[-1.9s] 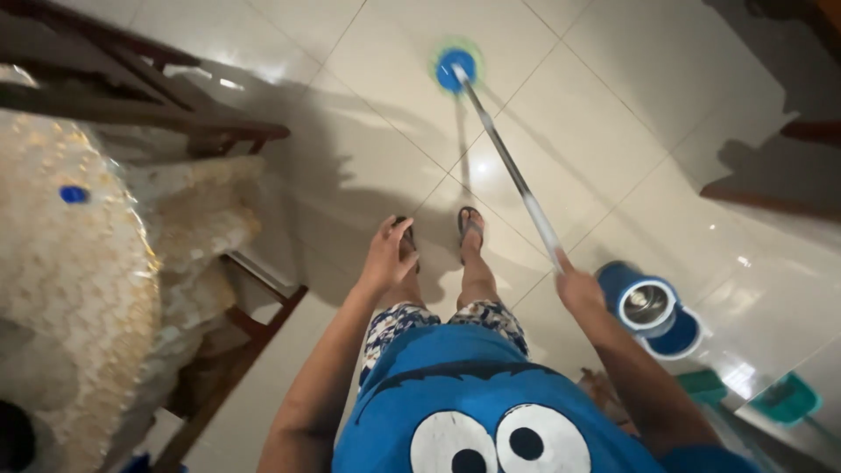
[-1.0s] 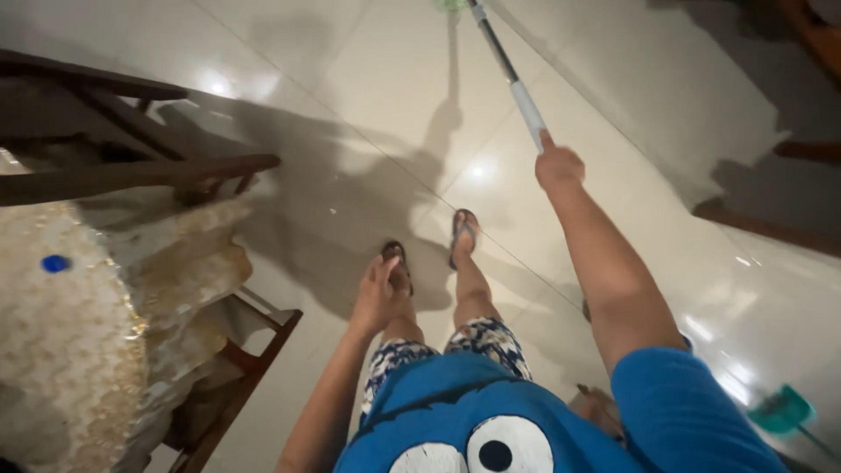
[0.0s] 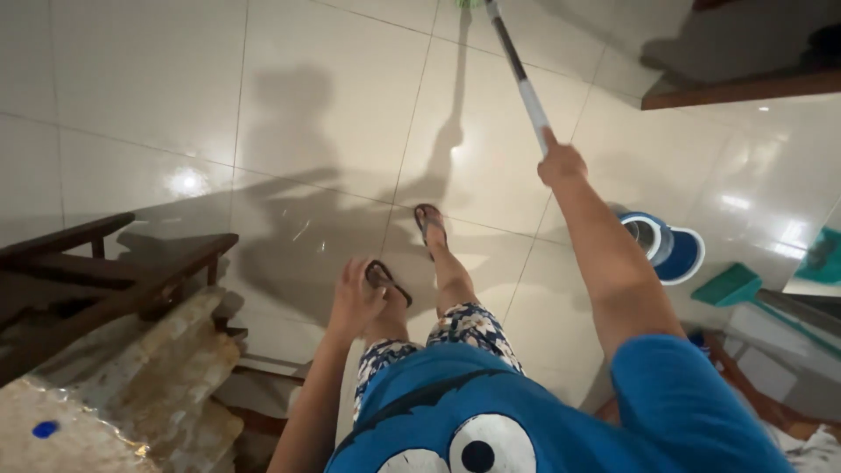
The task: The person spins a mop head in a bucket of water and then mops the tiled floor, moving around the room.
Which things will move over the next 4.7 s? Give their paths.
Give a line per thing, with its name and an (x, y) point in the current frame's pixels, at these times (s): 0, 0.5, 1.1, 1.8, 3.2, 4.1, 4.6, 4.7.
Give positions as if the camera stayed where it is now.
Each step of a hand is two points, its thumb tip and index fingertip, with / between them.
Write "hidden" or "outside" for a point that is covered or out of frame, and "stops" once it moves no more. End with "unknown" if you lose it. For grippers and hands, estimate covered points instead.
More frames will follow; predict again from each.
spin mop with blue and green head: (509, 47) (507, 164) (508, 326) (555, 184) (644, 149) (538, 371) (559, 330) (577, 301)
left hand: (382, 292)/(369, 258) (376, 308)/(368, 272) (399, 362)/(412, 330) (434, 315)/(436, 278) (482, 312)/(485, 275) (421, 388)/(435, 356) (429, 380)/(440, 351) (436, 373)/(445, 343)
right hand: (542, 162)/(548, 126) (537, 282)/(539, 247) (526, 438)/(533, 417) (573, 289)/(576, 266) (643, 252)/(650, 225) outside/(542, 457) (556, 423)/(567, 403) (577, 394)/(583, 370)

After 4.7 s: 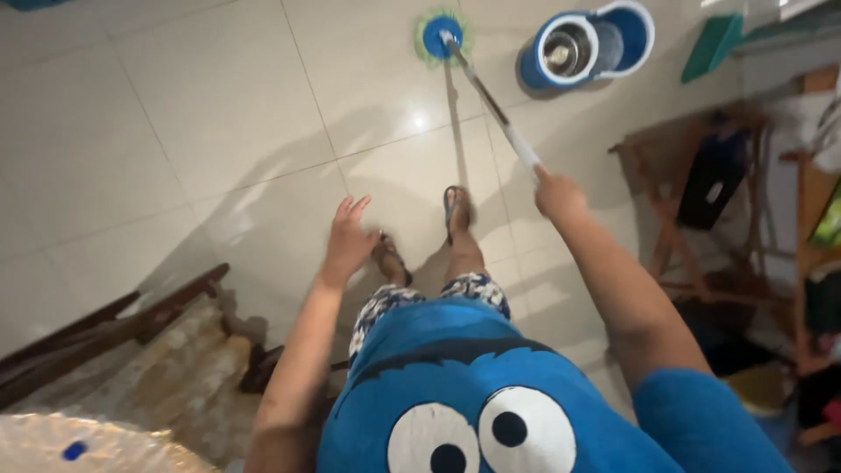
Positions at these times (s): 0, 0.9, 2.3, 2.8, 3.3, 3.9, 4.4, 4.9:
spin mop with blue and green head: (486, 97) (500, 65) (458, 21) outside outside outside outside outside
left hand: (377, 232)/(367, 197) (431, 197)/(413, 160) (387, 137)/(366, 99) (302, 94)/(277, 62) (281, 126)/(245, 99) outside (141, 28)/outside (75, 42)/(36, 2)
right hand: (543, 189)/(539, 165) (581, 153)/(568, 129) (556, 118)/(545, 81) (470, 65)/(466, 37) outside outside outside outside

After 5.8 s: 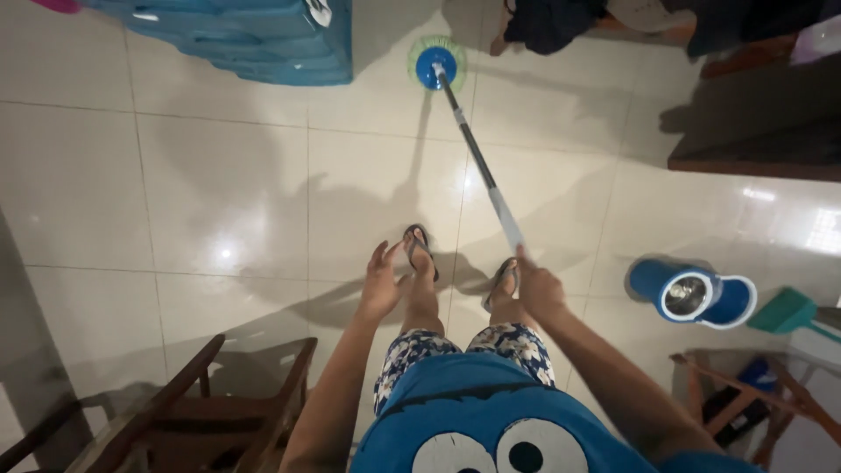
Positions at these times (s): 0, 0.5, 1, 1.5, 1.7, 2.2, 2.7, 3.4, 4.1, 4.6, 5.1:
spin mop with blue and green head: (474, 151) (456, 45) (427, 139) (411, 91) (418, 167) (439, 148) (431, 92) (468, 127) (475, 111) (476, 73) (493, 129)
left hand: (408, 277)/(399, 242) (397, 280)/(382, 245) (398, 280)/(381, 244) (386, 299)/(369, 267) (394, 290)/(380, 257) (394, 286)/(381, 250) (400, 277)/(386, 242) (417, 265)/(408, 230) (415, 249)/(403, 216) (416, 234)/(408, 193) (405, 236)/(397, 196)
right hand: (522, 275)/(524, 238) (497, 150)/(495, 115) (480, 249)/(477, 217) (469, 198)/(463, 166) (485, 279)/(475, 239) (508, 260)/(500, 229) (481, 200)/(479, 168) (514, 262)/(515, 255) (527, 207)/(521, 186) (517, 166)/(513, 148) (532, 228)/(533, 208)

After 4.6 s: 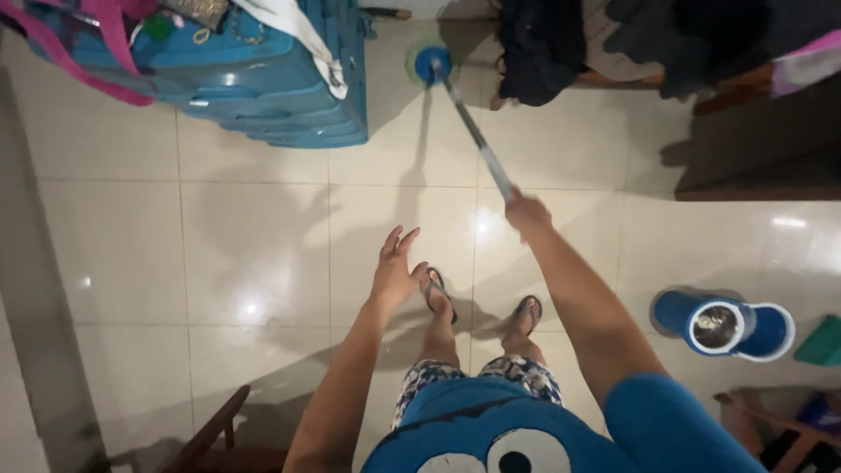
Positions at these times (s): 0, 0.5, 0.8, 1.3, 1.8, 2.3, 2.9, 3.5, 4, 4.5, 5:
spin mop with blue and green head: (470, 125) (490, 171) (476, 114) (555, 256) (598, 227) (624, 210) (636, 183) (671, 319) (687, 290) (717, 160) (703, 164)
left hand: (425, 267)/(416, 230) (415, 270)/(406, 234) (404, 294)/(393, 260) (465, 277)/(468, 237) (523, 285)/(532, 245) (549, 322)/(548, 284) (561, 378)/(546, 345) (589, 376)/(595, 340) (586, 381)/(591, 345) (647, 337)/(639, 301) (665, 320)/(659, 284)
right hand: (515, 202)/(510, 186) (534, 258)/(534, 239) (508, 185)/(507, 175) (613, 375)/(613, 356) (622, 332)/(622, 317) (656, 311)/(658, 290) (679, 265)/(676, 241) (702, 437)/(707, 411) (700, 382)/(699, 358) (733, 250)/(729, 228) (729, 266)/(731, 240)

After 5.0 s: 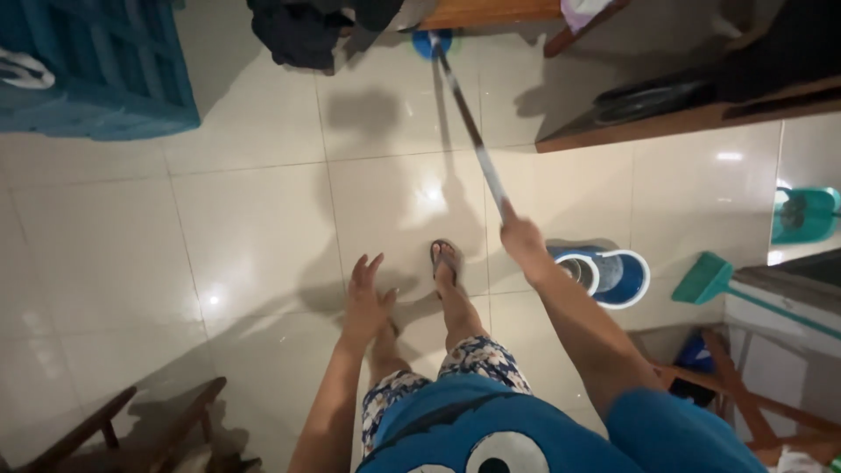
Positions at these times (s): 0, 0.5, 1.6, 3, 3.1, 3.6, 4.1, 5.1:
spin mop with blue and green head: (467, 117) (453, 134) (510, 127) (540, 75) (535, 109) (524, 124) (515, 86) (453, 114)
left hand: (394, 292)/(380, 256) (371, 271)/(361, 229) (412, 273)/(407, 231) (423, 289)/(415, 249) (425, 289)/(416, 250) (428, 278)/(421, 239) (415, 303)/(400, 269) (380, 362)/(350, 334)
right hand: (503, 224)/(508, 196) (474, 246)/(479, 218) (526, 230)/(531, 209) (556, 184)/(563, 152) (552, 223)/(562, 189) (552, 245)/(560, 207) (541, 202)/(541, 163) (514, 212)/(505, 168)

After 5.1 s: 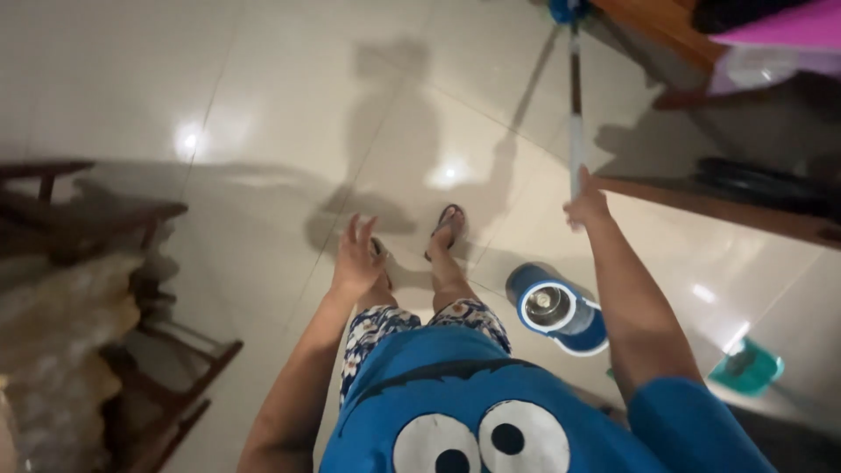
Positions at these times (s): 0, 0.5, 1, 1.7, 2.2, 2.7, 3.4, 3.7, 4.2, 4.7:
spin mop with blue and green head: (576, 85) (428, 233) (364, 210) (357, 288) (415, 362) (309, 340) (340, 385) (290, 349) (300, 366) (228, 394)
left hand: (383, 259)/(374, 218) (316, 295)/(294, 261) (246, 373)/(217, 349) (334, 424)/(306, 403) (346, 459)/(316, 444) outside outside outside outside outside
right hand: (567, 207)/(585, 164) (490, 343)/(488, 308) (425, 305)/(417, 259) (439, 356)/(441, 319) (521, 427)/(504, 394) (388, 387)/(382, 357) (418, 465)/(413, 432) (371, 409)/(358, 378) (398, 404)/(370, 381) (318, 425)/(296, 404)

